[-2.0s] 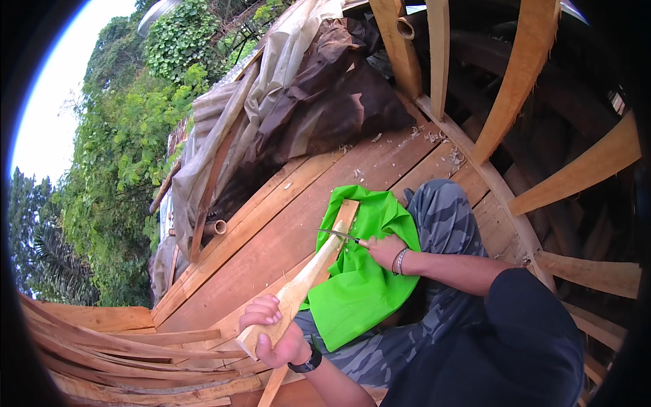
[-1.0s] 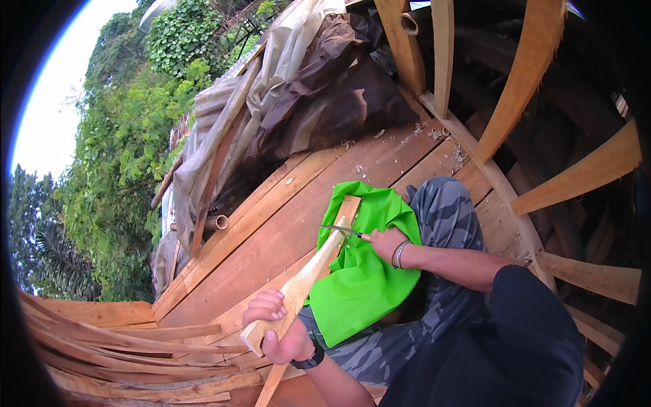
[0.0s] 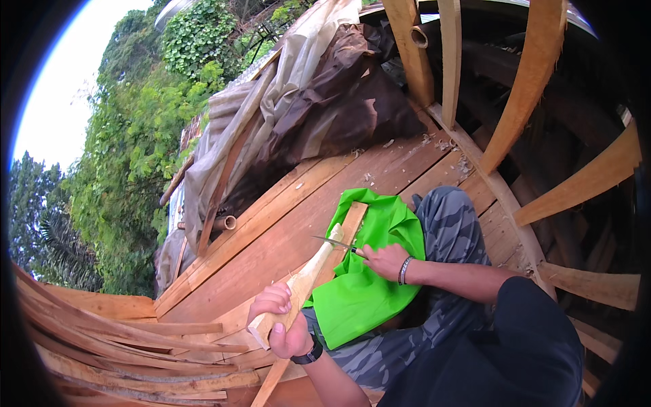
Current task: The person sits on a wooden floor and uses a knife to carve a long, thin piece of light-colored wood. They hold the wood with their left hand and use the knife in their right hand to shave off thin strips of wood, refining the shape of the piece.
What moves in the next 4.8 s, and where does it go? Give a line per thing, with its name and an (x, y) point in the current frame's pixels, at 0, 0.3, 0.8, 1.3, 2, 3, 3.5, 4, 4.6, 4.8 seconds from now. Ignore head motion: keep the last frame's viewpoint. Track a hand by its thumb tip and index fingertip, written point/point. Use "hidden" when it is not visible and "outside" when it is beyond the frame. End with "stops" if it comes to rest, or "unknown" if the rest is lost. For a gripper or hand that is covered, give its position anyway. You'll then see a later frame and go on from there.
curved carving knife: (350, 248) (340, 254) (343, 252) (358, 241) (333, 257) (363, 238) (334, 258) (356, 243) stops

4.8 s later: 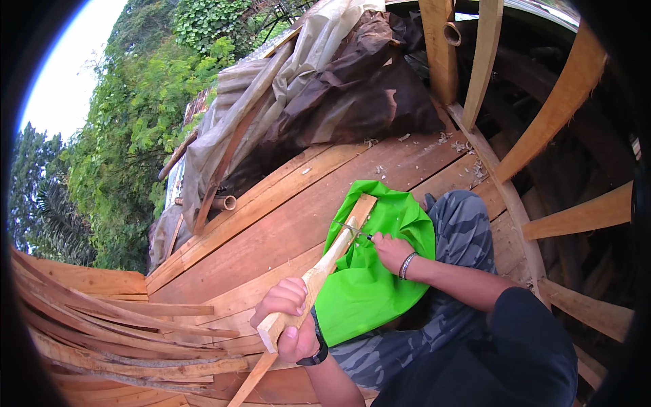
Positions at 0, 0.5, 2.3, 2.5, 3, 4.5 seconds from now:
curved carving knife: (366, 236) (351, 247) (362, 235) (341, 251) (366, 231) (338, 240)
right hand: (376, 246)/(382, 242) (369, 255)/(373, 250) (372, 246)/(380, 242) (362, 257)/(372, 251) (373, 243)/(380, 237) (371, 249)/(378, 245)

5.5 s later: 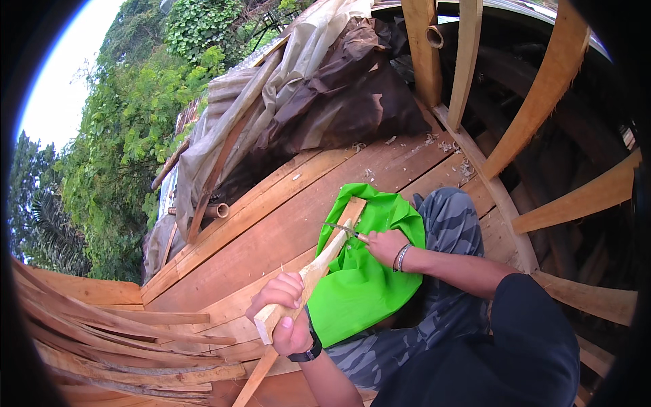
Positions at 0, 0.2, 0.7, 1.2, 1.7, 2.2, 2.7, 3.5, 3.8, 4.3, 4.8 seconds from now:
long pale carved wood piece: (309, 275) (311, 276) (337, 306) (358, 319) (347, 299) (346, 260) (344, 270) (352, 308) (364, 307) (371, 298) (371, 294)
curved carving knife: (355, 234) (348, 237) (345, 246) (351, 266) (341, 254) (377, 216) (374, 224) (381, 249) (383, 252) (367, 231) (361, 224)
left hand: (293, 321)/(294, 307) (294, 324)/(295, 309) (382, 386)/(375, 372) (380, 384)/(375, 365) (380, 337)/(363, 328) (371, 344)/(356, 333) (369, 350)/(355, 339) (372, 341)/(374, 336) (377, 333)/(379, 339) (379, 309)/(384, 322) (379, 306)/(386, 318)
right hand: (370, 248)/(372, 243) (369, 251)/(372, 244) (350, 257)/(358, 261) (345, 277)/(360, 282) (332, 273)/(345, 274) (349, 237)/(353, 232) (347, 247)/(350, 239) (385, 262)/(382, 256) (389, 263)/(392, 259) (375, 239)/(383, 233) (374, 235)/(379, 228)

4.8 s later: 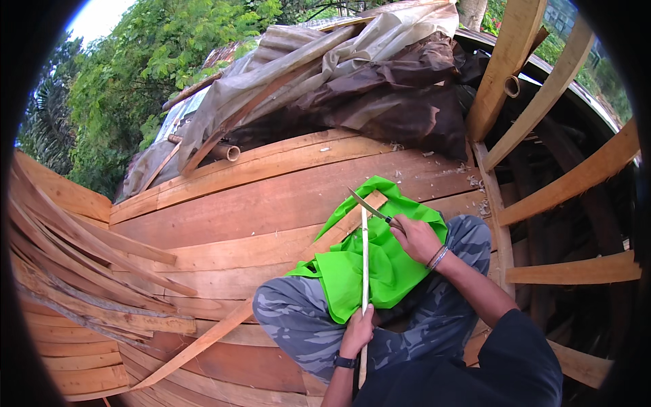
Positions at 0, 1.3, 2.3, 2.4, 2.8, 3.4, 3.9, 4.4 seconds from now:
curved carving knife: (384, 218) (380, 219) (382, 237) (366, 244) (385, 233) (381, 237) (372, 224) (382, 232)
right hand: (394, 233)/(399, 229) (387, 229)/(392, 231) (378, 248)/(385, 251) (374, 247)/(380, 251) (390, 243)/(399, 240) (388, 247)/(394, 245) (375, 238)/(382, 238) (388, 241)/(396, 237)

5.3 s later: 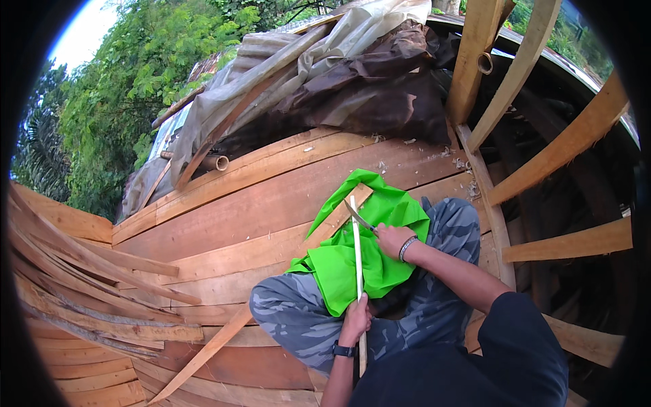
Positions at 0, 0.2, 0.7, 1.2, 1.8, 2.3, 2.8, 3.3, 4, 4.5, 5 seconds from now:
left hand: (362, 293)/(366, 308) (364, 292)/(367, 307) (362, 294)/(366, 309) (362, 293)/(366, 308) (362, 293)/(367, 308) (361, 293)/(367, 308) (357, 292)/(365, 307) (355, 292)/(365, 307) (348, 291)/(360, 306) (348, 292)/(360, 307) unknown
right hand: (378, 237)/(383, 235) (367, 243)/(374, 245) (373, 235)/(381, 231) (376, 233)/(383, 229) (370, 242)/(378, 243) (377, 228)/(384, 226) (372, 231)/(379, 225) (372, 234)/(378, 229) (368, 232)/(377, 226) stops

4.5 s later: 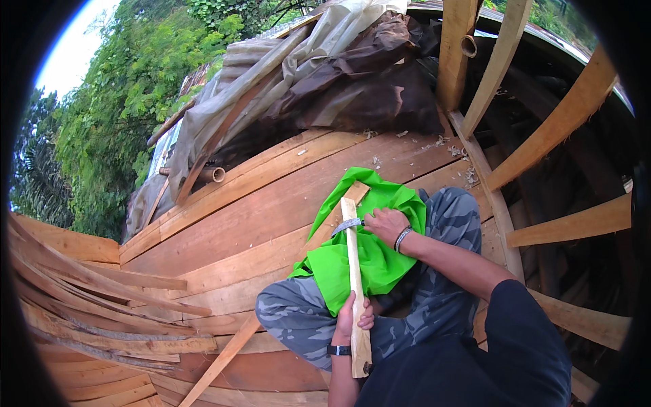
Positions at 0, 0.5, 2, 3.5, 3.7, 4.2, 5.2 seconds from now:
curved carving knife: (359, 222) (361, 224) (364, 231) (360, 255) (362, 257) (364, 251) (368, 230)
right hand: (367, 228)/(373, 221) (367, 228)/(377, 225) (370, 233)/(382, 232) (370, 256)/(381, 247) (372, 258)/(384, 248) (374, 250)/(386, 241) (374, 244)/(386, 236)

